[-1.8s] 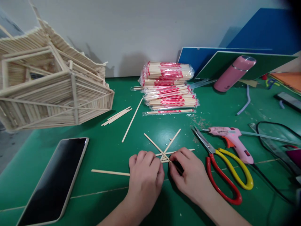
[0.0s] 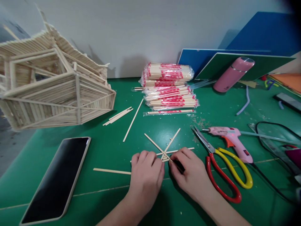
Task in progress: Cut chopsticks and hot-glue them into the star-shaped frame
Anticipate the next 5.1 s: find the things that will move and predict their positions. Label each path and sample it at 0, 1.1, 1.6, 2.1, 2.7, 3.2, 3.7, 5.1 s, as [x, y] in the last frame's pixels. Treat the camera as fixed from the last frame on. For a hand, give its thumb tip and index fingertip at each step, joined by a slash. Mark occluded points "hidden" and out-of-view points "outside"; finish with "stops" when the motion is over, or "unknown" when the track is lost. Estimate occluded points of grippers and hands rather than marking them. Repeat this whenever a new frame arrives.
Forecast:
pink hot glue gun: [230, 136] [230, 136] [230, 136] [230, 136] [230, 136] [262, 131] [210, 153] [232, 165]
short cut chopstick piece: [165, 161] [166, 159] [167, 160] [165, 159] hidden hidden [193, 195] [170, 177]
left hand: [161, 162]/[160, 169] [163, 164]/[165, 163] [162, 162]/[165, 163] [162, 164]/[164, 167] [166, 165]/[169, 167] [169, 174]/[172, 182] [200, 202]/[193, 200] [174, 180]/[169, 179]
right hand: [174, 162]/[171, 164] [173, 162]/[171, 163] [174, 163]/[172, 164] [177, 163]/[173, 160] [238, 149]/[241, 142] [254, 146]/[256, 139] [204, 179]/[204, 172] [231, 189]/[220, 165]

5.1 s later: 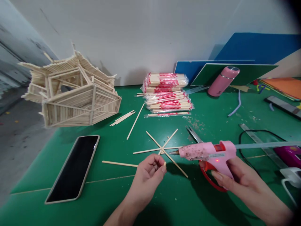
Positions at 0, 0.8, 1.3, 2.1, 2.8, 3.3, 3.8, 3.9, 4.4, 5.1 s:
pink hot glue gun: [214, 154] [212, 161] stops
right hand: [213, 173]/[206, 155] [213, 180]/[204, 163] [214, 180]/[205, 164] [214, 182]/[205, 165] [212, 183]/[203, 166] [213, 181]/[205, 165] stops

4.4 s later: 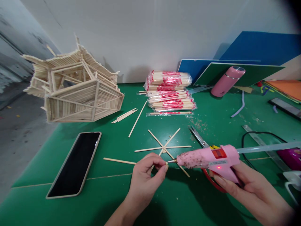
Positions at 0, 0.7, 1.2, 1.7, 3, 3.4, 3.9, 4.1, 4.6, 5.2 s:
pink hot glue gun: [215, 159] [214, 159] [216, 158] [211, 166] [210, 165] [209, 165] [219, 156] [230, 135] [221, 132] [222, 133]
short cut chopstick piece: [166, 163] [166, 163] [159, 158] [157, 156] [158, 156] [158, 157] [161, 159] [163, 160] hidden hidden
left hand: [166, 166]/[167, 169] [167, 166]/[167, 169] [161, 159]/[158, 161] [157, 155]/[153, 166] [158, 155]/[154, 166] [157, 155]/[154, 166] [160, 159]/[157, 167] [163, 162]/[163, 166] [166, 156]/[164, 160] [166, 152]/[164, 157]
right hand: [217, 181]/[209, 165] [216, 181]/[206, 164] [211, 179]/[206, 169] [207, 187]/[200, 176] [208, 184]/[203, 175] [206, 184]/[201, 170] [214, 176]/[211, 171] [225, 152]/[225, 150] [225, 138]/[233, 131] [181, 160]/[179, 153]

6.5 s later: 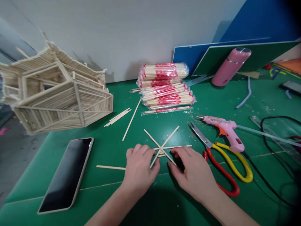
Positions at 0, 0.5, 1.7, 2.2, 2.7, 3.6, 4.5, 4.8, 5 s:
right hand: [173, 162]/[171, 155] [165, 158]/[167, 158] stops

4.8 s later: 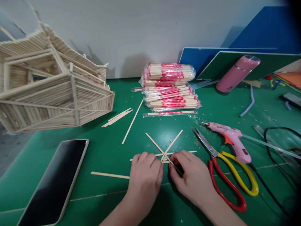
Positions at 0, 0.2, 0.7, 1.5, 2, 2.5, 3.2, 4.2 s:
left hand: [162, 163]/[161, 170] [161, 163]/[160, 171] [162, 163]/[160, 171] [162, 166]/[162, 164] [163, 166]/[165, 164] [165, 166]/[165, 163] [165, 164]/[166, 163] [162, 163]/[164, 162]
right hand: [173, 165]/[172, 166] [172, 165]/[172, 166] [171, 164]/[171, 165] [172, 165]/[171, 165] [173, 166]/[167, 154] [171, 163]/[165, 156] [171, 163]/[164, 155] [171, 162]/[170, 158]

